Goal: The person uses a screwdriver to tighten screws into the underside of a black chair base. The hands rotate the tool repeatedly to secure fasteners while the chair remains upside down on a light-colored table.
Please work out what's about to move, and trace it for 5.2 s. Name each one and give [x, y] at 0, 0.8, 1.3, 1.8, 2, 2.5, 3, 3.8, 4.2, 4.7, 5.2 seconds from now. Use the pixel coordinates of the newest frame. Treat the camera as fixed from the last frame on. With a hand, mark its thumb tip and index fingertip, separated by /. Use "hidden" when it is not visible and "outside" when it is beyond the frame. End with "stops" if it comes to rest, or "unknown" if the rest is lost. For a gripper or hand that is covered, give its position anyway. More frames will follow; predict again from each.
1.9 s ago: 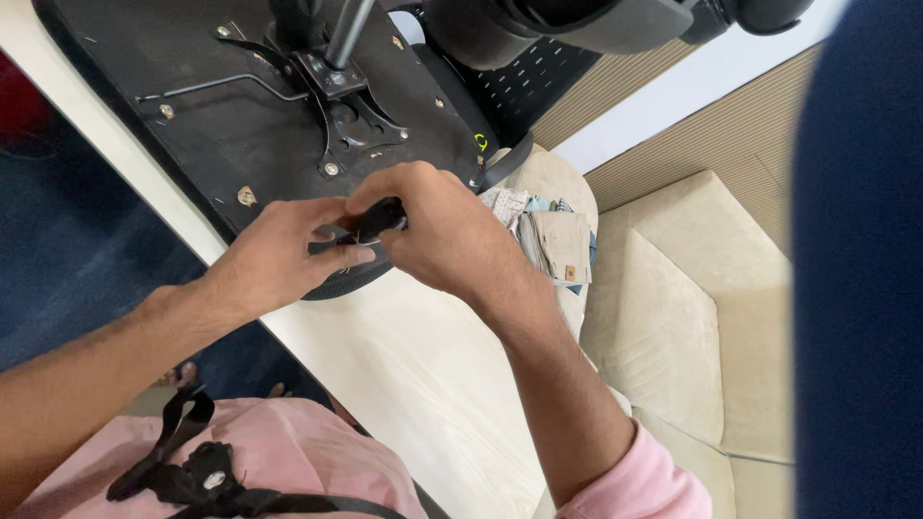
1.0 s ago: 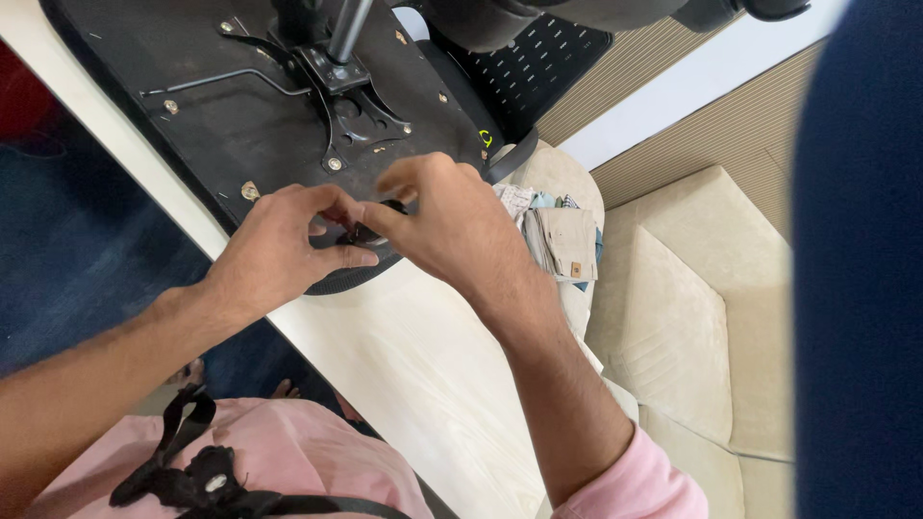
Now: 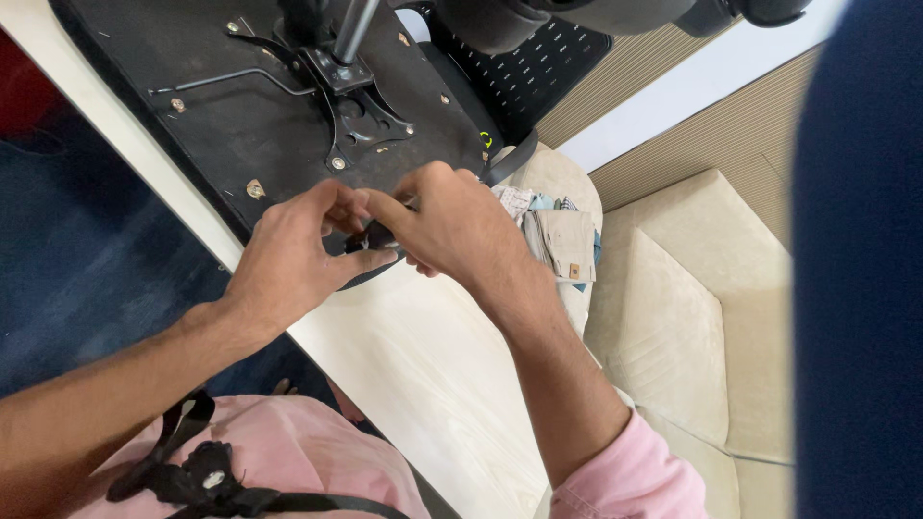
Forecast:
black-handled screwdriver: [378, 231] [371, 226] [385, 214] [383, 211] [384, 217] [388, 207] [382, 220] [374, 217] [359, 237] [359, 236] [364, 229]
left hand: [388, 261]/[358, 224] [396, 253]/[371, 204] [393, 250]/[375, 211] [399, 237]/[390, 188] [397, 251]/[366, 204] [388, 245]/[368, 227] [403, 254]/[390, 187] [382, 254]/[373, 224] [332, 267]/[325, 262] [337, 268]/[319, 275] [330, 269]/[320, 272]
right hand: [376, 204]/[408, 240] [391, 213]/[414, 223] [360, 212]/[378, 190] [368, 216]/[356, 181] [387, 202]/[411, 199] [372, 218]/[368, 176] [377, 212]/[393, 195] [388, 219]/[376, 189] [375, 254]/[357, 222] [359, 197]/[413, 230] [374, 251]/[381, 216]

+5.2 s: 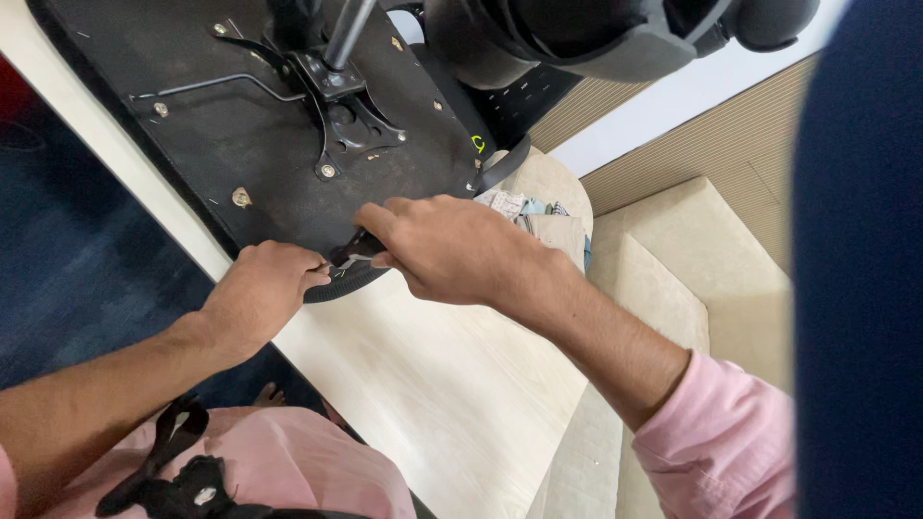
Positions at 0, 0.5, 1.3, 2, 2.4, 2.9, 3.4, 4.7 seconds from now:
left hand: [327, 281]/[316, 283] [331, 280]/[312, 287] [333, 273]/[317, 277] [336, 276]/[306, 296] [336, 267]/[315, 278] [348, 263]/[326, 277] [352, 270]/[338, 277] [370, 254]/[353, 251]
right hand: [372, 265]/[379, 230] [339, 214]/[392, 234] [365, 256]/[361, 233] [357, 213]/[390, 255] [339, 194]/[393, 256] [352, 193]/[407, 236] [359, 210]/[408, 213] [352, 206]/[396, 250]

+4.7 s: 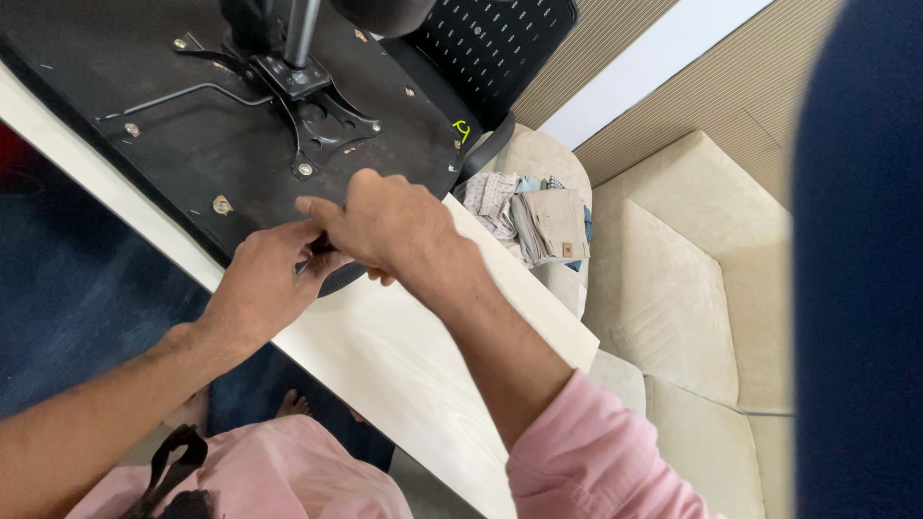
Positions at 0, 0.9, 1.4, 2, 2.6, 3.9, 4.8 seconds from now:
black-handled screwdriver: [323, 241] [329, 232] [322, 232] [320, 227] [323, 221] [334, 221] [334, 228]
left hand: [345, 257]/[330, 255] [326, 259]/[315, 230] [354, 256]/[329, 213] [340, 253]/[334, 229] [331, 262]/[312, 240] [345, 267]/[323, 227] [350, 264]/[334, 225]
right hand: [314, 209]/[368, 249] [337, 252]/[313, 238] [317, 240]/[306, 222] [308, 256]/[305, 206] [339, 227]/[364, 226] [327, 229]/[326, 213] [325, 244]/[293, 214]

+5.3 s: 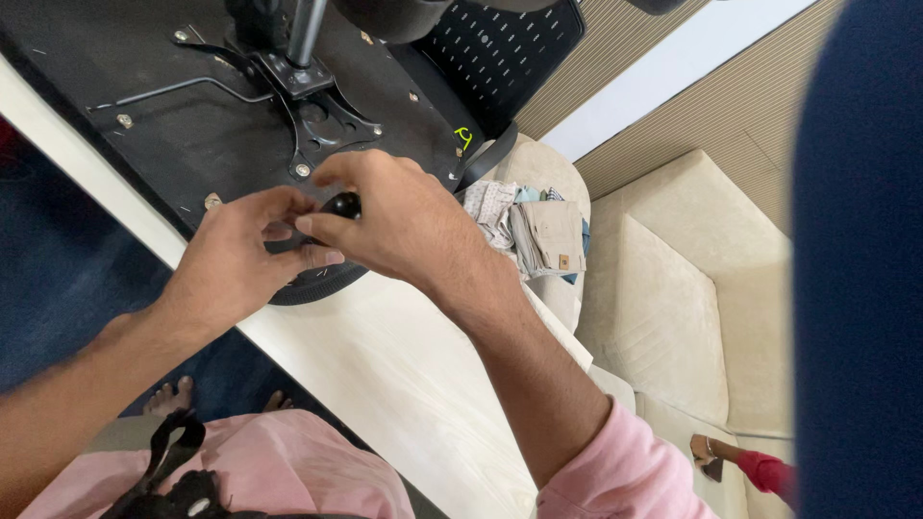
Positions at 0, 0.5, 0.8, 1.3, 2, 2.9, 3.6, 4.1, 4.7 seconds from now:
left hand: [340, 263]/[314, 229] [342, 265]/[314, 220] [335, 249]/[314, 212] [322, 240]/[305, 197] [339, 249]/[313, 213] [336, 237]/[324, 200] [351, 248]/[318, 206] [338, 245]/[324, 194] [348, 259]/[308, 195]
right hand: [319, 224]/[330, 184] [326, 224]/[315, 208] [314, 244]/[274, 209] [312, 215]/[287, 181] [301, 208]/[323, 189] [302, 217]/[293, 179] [310, 203]/[341, 194] [278, 207]/[297, 169] [344, 209]/[394, 231]

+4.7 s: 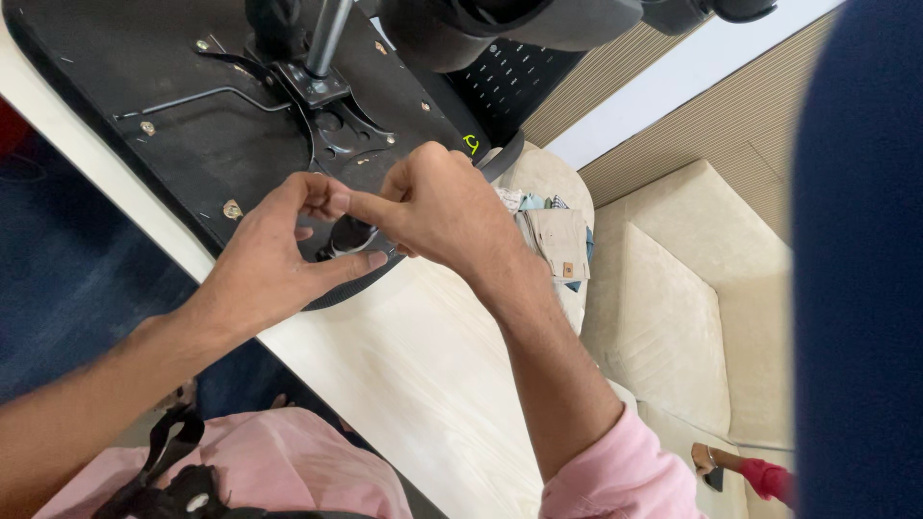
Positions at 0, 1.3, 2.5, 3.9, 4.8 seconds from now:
black-handled screwdriver: [350, 231] [348, 226] [336, 255] [329, 255] [320, 255]
left hand: [370, 265]/[333, 202] [323, 267]/[322, 276] [312, 290]/[302, 287] [310, 282]/[300, 279] [311, 280]/[301, 277]
right hand: [368, 216]/[415, 239] [359, 242]/[352, 195] [342, 273]/[335, 242] [328, 274]/[354, 249] [314, 219]/[357, 234]

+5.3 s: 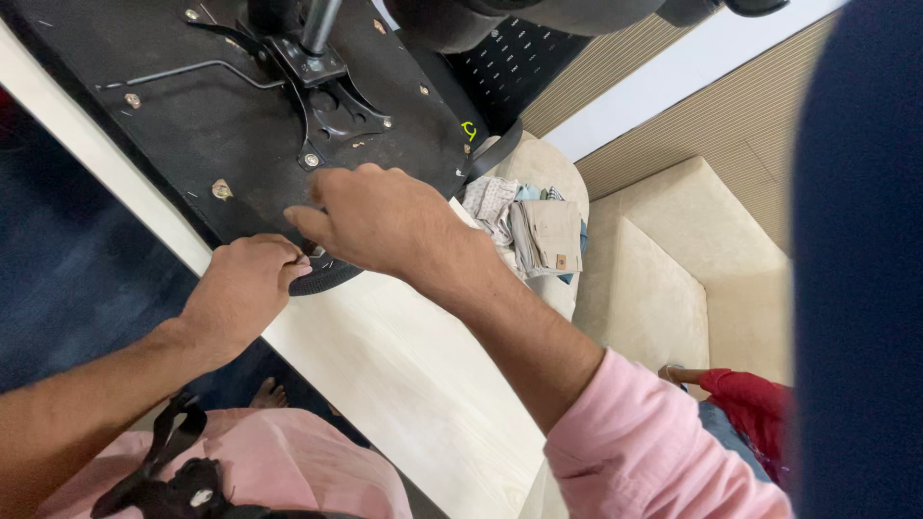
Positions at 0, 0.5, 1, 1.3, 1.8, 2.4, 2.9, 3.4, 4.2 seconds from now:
black-handled screwdriver: [322, 248] [325, 240] [326, 240] [337, 253] [326, 232] [330, 210] [326, 203] [326, 209] [318, 201]
left hand: [306, 265]/[293, 268] [304, 268]/[298, 268] [309, 271]/[301, 274] [313, 268]/[302, 271] [313, 280]/[306, 263] [311, 284]/[307, 256] [317, 305]/[302, 236] [325, 299]/[298, 233] [341, 239]/[311, 206]
right hand: [301, 217]/[335, 222] [333, 263]/[330, 224] [337, 255]/[345, 230] [318, 234]/[366, 235] [311, 194]/[358, 198] [317, 170]/[354, 179] [317, 153]/[352, 159] [308, 159]/[348, 167] [303, 178]/[332, 165]

